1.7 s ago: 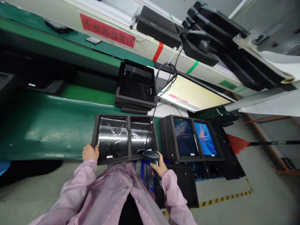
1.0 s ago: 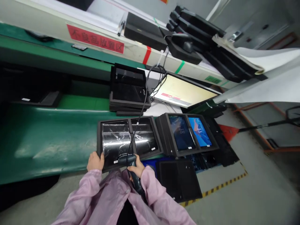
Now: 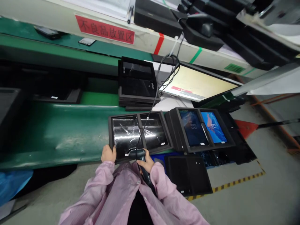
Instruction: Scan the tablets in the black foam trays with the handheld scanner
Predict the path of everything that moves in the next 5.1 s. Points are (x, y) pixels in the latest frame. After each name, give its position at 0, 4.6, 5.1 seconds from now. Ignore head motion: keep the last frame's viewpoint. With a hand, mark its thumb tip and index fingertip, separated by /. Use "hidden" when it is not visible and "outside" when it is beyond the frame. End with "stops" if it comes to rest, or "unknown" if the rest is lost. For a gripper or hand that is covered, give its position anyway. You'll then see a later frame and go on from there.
black foam tray with two dark-screen tablets: (139, 134) (208, 127) (208, 127)
left hand: (113, 146)/(110, 148) (136, 143)/(137, 149) (120, 147)/(123, 146)

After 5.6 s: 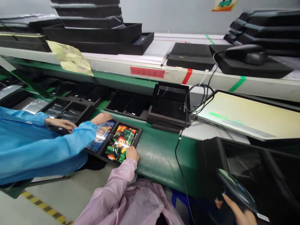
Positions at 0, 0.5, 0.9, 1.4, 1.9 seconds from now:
handheld barcode scanner: (236, 190) (236, 200) (197, 207) (180, 200) (178, 199)
black foam tray with two colorful-wallpaper tablets: (112, 141) (148, 154) (152, 157) stops
left hand: (135, 153)/(133, 149) (176, 175)/(173, 167) (142, 152)/(142, 148) (121, 156)/(118, 154) (120, 156)/(118, 154)
right hand: (221, 193)/(220, 198) (223, 202)/(222, 209) (191, 207)/(196, 212) (174, 198)/(179, 202) (173, 198)/(177, 199)

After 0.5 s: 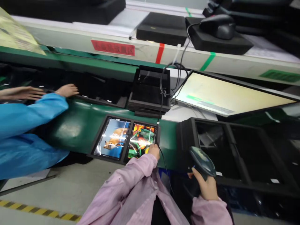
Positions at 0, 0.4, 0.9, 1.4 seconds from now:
handheld barcode scanner: (202, 165) (174, 177) (160, 174) (159, 174)
black foam tray with two colorful-wallpaper tablets: (127, 140) (135, 142) stops
left hand: (158, 155)/(156, 148) (126, 139)/(126, 135) (105, 146)/(103, 144) (105, 146)/(103, 144)
right hand: (193, 169)/(192, 174) (169, 178)/(173, 180) (155, 174)/(159, 175) (154, 173)/(158, 174)

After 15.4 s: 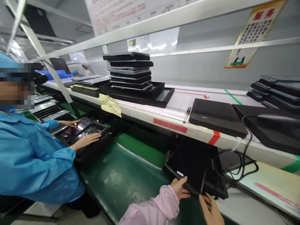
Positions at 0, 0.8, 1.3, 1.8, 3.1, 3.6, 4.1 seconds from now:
gray tablet in clear plastic film: (190, 164) (198, 167) (195, 163) (191, 192) outside outside outside
left hand: (186, 174)/(185, 181) (186, 176)/(179, 173) (191, 178)/(184, 173) (164, 178)/(164, 182) outside unknown

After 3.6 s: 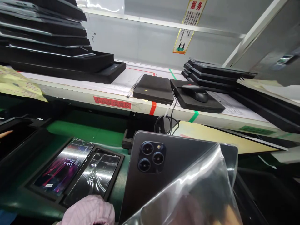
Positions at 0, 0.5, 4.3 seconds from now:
gray tablet in clear plastic film: (168, 182) (164, 188) (148, 193)

